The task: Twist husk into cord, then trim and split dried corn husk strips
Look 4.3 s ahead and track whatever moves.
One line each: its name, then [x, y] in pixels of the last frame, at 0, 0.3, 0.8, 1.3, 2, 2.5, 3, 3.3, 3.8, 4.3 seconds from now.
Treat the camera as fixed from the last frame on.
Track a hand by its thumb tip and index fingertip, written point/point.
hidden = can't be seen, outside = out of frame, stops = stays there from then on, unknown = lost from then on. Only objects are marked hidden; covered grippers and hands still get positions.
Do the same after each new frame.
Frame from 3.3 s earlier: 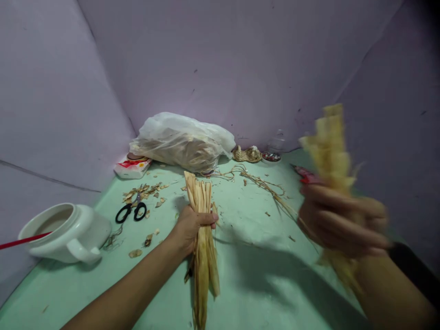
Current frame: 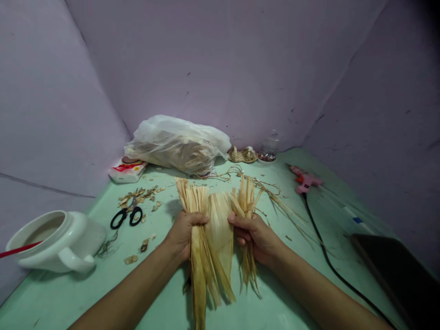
left hand: [211, 221]/[216, 211] [220, 222]/[220, 220] [213, 219]/[208, 219] [216, 221]/[211, 219] [219, 226]/[211, 223] [221, 225]/[223, 212] [221, 233]/[224, 217] [223, 237]/[227, 220] [226, 232]/[229, 217] [224, 231]/[225, 221]
right hand: [228, 217]/[237, 223] [223, 221]/[228, 223] [230, 213]/[229, 212] [226, 220]/[231, 222] [235, 229]/[241, 227] [225, 225]/[229, 222] [221, 231]/[224, 227] [224, 234]/[225, 232] [220, 229]/[223, 224] [234, 227]/[231, 229]

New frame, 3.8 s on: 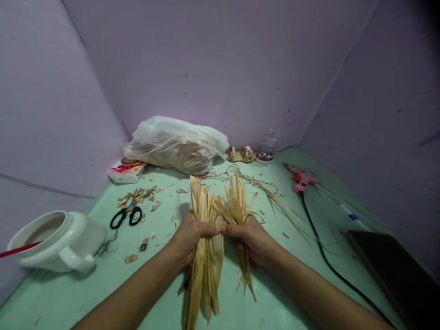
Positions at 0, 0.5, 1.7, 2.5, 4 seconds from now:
right hand: [218, 226]/[221, 222] [232, 224]/[229, 227] [222, 223]/[227, 223] [221, 231]/[227, 231] [222, 219]/[229, 221]

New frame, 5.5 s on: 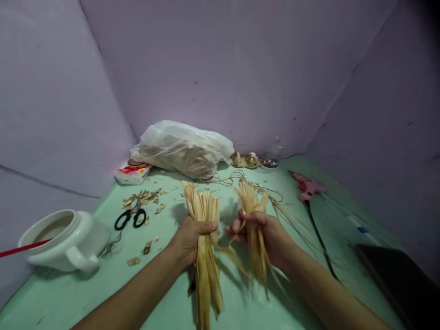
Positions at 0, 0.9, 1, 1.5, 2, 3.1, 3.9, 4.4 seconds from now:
bunch of thin split husk strips: [255, 231] [247, 236] [248, 236] [247, 237] [250, 231] [247, 236] stops
left hand: [220, 225]/[217, 221] [228, 232]/[229, 217] [228, 232]/[229, 217] [226, 238]/[228, 220] [225, 232]/[224, 224] [229, 236]/[229, 221] [228, 236]/[228, 225] [227, 235]/[226, 225]
right hand: [242, 216]/[241, 221] [223, 229]/[229, 228] [223, 230]/[228, 226] [224, 232]/[229, 230] [240, 222]/[240, 225] [224, 227]/[230, 234] stops

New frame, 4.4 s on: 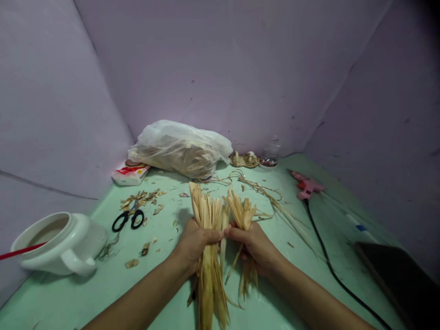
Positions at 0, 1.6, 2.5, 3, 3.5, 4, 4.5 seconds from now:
bunch of thin split husk strips: [245, 238] [373, 184] [248, 238] [245, 238] [277, 215] [272, 219] [249, 237]
left hand: [226, 235]/[225, 225] [223, 232]/[217, 225] [226, 233]/[226, 219] [225, 236]/[226, 221] [221, 227]/[216, 223] [223, 229]/[216, 225] [224, 235]/[223, 224]
right hand: [224, 230]/[228, 234] [349, 160]/[339, 169] [223, 228]/[232, 231] [225, 233]/[232, 233] [272, 204]/[272, 203] [250, 206]/[254, 208] [223, 228]/[233, 230]

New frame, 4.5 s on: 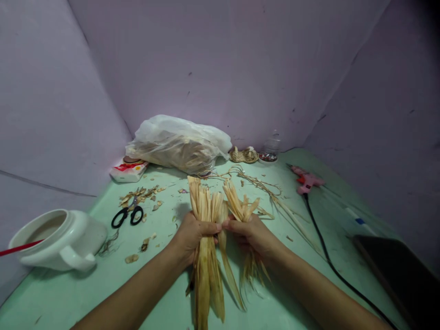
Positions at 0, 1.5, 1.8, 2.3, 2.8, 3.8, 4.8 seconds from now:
bundle of long wide corn husks: [207, 247] [203, 246] [204, 246] [205, 247] [205, 247] [205, 248] [188, 238]
bunch of thin split husk strips: [247, 231] [323, 188] [244, 231] [245, 232] [244, 231] [242, 229] [301, 203]
left hand: [223, 230]/[222, 219] [220, 224]/[215, 221] [221, 225]/[219, 219] [224, 230]/[223, 221] [225, 229]/[224, 214] [221, 226]/[219, 219] [209, 220]/[202, 215]
right hand: [222, 223]/[232, 225] [317, 163]/[302, 180] [220, 218]/[227, 224] [223, 220]/[232, 224] [220, 223]/[227, 225] [228, 221]/[228, 227] [275, 197]/[281, 204]

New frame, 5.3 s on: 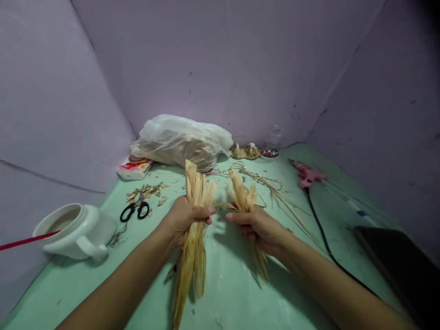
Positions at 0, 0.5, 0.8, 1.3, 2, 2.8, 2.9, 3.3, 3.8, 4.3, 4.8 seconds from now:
bundle of long wide corn husks: [195, 233] [196, 239] [188, 237] [204, 238] [205, 240] [208, 240] [208, 241] [207, 243] [202, 238] [206, 239] [210, 241]
bunch of thin split husk strips: [249, 220] [238, 235] [280, 187] [249, 218] [244, 222] [239, 220] [239, 221] [238, 221] [250, 207] [240, 223] [239, 226]
left hand: [218, 213]/[213, 208] [210, 209]/[211, 210] [203, 206]/[201, 206] [220, 217]/[220, 217] [223, 220]/[222, 208] [222, 219]/[221, 210] [222, 220]/[222, 210] [222, 222]/[222, 215] [214, 214]/[212, 214] [221, 219]/[219, 218] [225, 227]/[230, 219]
right hand: [225, 217]/[227, 212] [220, 217]/[221, 223] [260, 177]/[263, 183] [229, 206]/[237, 207] [220, 212]/[228, 217] [217, 218]/[218, 209] [219, 220]/[218, 211] [222, 222]/[228, 223] [249, 201]/[244, 202] [232, 216]/[229, 217] [220, 219]/[230, 228]

